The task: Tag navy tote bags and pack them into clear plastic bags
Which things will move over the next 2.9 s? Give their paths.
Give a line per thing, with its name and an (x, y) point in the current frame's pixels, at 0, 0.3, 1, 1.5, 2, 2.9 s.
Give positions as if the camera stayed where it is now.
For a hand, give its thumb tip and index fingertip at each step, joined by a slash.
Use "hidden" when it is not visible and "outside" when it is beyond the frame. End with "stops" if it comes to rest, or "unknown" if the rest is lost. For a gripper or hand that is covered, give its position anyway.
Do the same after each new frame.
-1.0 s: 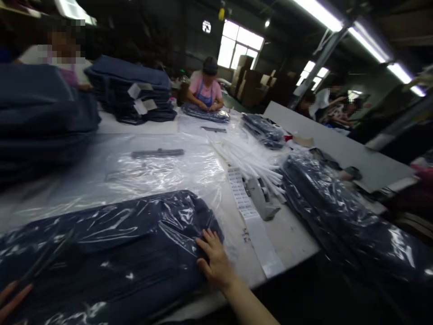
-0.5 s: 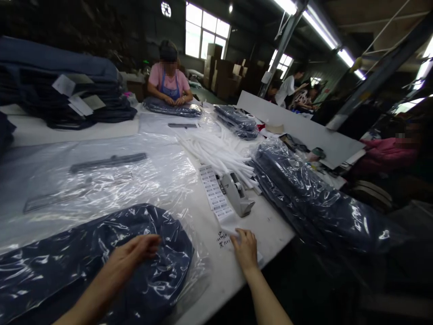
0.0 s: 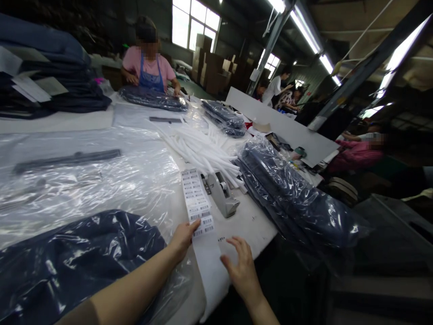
strip of barcode labels: (201, 221) (197, 216) (196, 213) (186, 205) stops
small barcode sticker: hidden (205, 227) (202, 226) (134, 245) outside outside
left hand: (202, 220)/(204, 221) (199, 220)/(203, 220) (196, 214)/(201, 213) outside outside outside
right hand: (222, 254)/(226, 240) (203, 230)/(206, 220) (210, 227)/(207, 230) (132, 243)/(146, 224) outside outside

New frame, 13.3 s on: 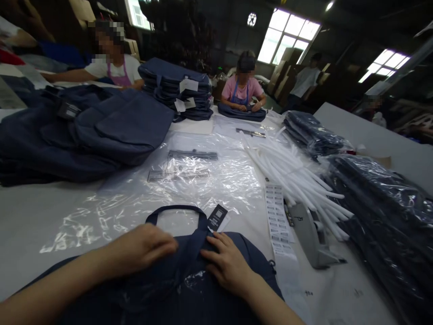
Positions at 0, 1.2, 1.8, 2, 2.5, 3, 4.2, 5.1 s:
navy tote bag: (183, 284) (200, 270) stops
right hand: (207, 268)/(200, 253) (220, 216)/(219, 218) (216, 214)/(213, 211) (222, 217)/(224, 219) (230, 228)/(233, 233) (234, 224)/(231, 215) (218, 231)/(218, 209) (219, 222)/(212, 211)

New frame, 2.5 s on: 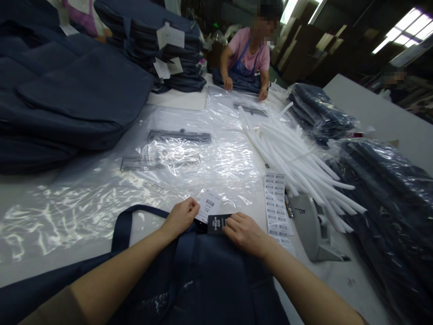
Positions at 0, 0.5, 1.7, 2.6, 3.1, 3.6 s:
navy tote bag: (189, 280) (189, 280) (189, 280) (189, 280) (182, 281) (171, 276)
black and white hang tags: (212, 215) (212, 213) (209, 208) (204, 216) (205, 221) hidden
left hand: (199, 205)/(197, 210) (198, 206)/(196, 210) (212, 208)/(208, 193) (196, 210)/(196, 210) (196, 234)/(199, 230) (193, 249)/(201, 223)
right hand: (224, 230)/(227, 234) (229, 224)/(225, 213) (209, 234)/(210, 206) (211, 220)/(203, 207) (211, 223)/(205, 220) (216, 225)/(212, 228)

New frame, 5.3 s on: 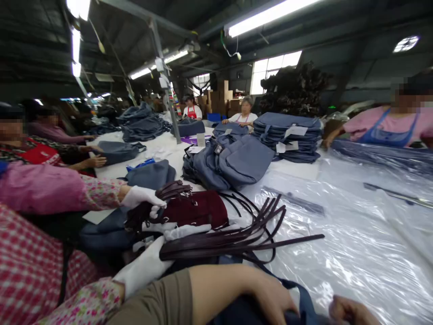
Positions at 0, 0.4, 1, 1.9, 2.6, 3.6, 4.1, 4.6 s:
navy tote bag: (254, 302) outside outside outside outside stops
bundle of dark brown straps: (213, 239) (213, 239) (213, 239) (213, 239) (227, 262) (285, 267) (279, 269) (271, 267)
left hand: outside outside/(293, 322) (274, 291)/(282, 287) outside (198, 268)/(200, 243) (256, 269)/(253, 264) (260, 255)/(259, 255) (253, 231)/(246, 229)

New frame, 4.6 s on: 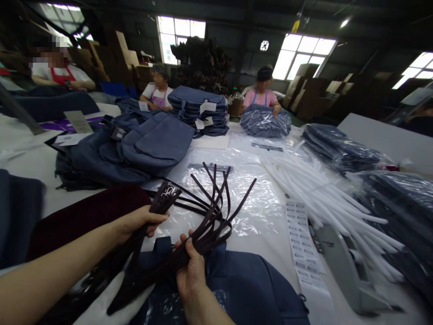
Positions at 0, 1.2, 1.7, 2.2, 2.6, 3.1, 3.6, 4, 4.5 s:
bundle of dark brown straps: (176, 246) (159, 289) (153, 294) (148, 297) (148, 297) (145, 298) (147, 295) (146, 295) (156, 293)
left hand: (169, 216)/(165, 217) (157, 284)/(165, 280) (159, 275)/(161, 272) unknown
right hand: (188, 240)/(191, 234) (184, 290)/(189, 274) (190, 311)/(203, 270) (192, 323)/(201, 273) (192, 305)/(200, 278) (186, 273)/(188, 279) (165, 285)/(173, 270) (181, 296)/(184, 294) (168, 279)/(171, 282)

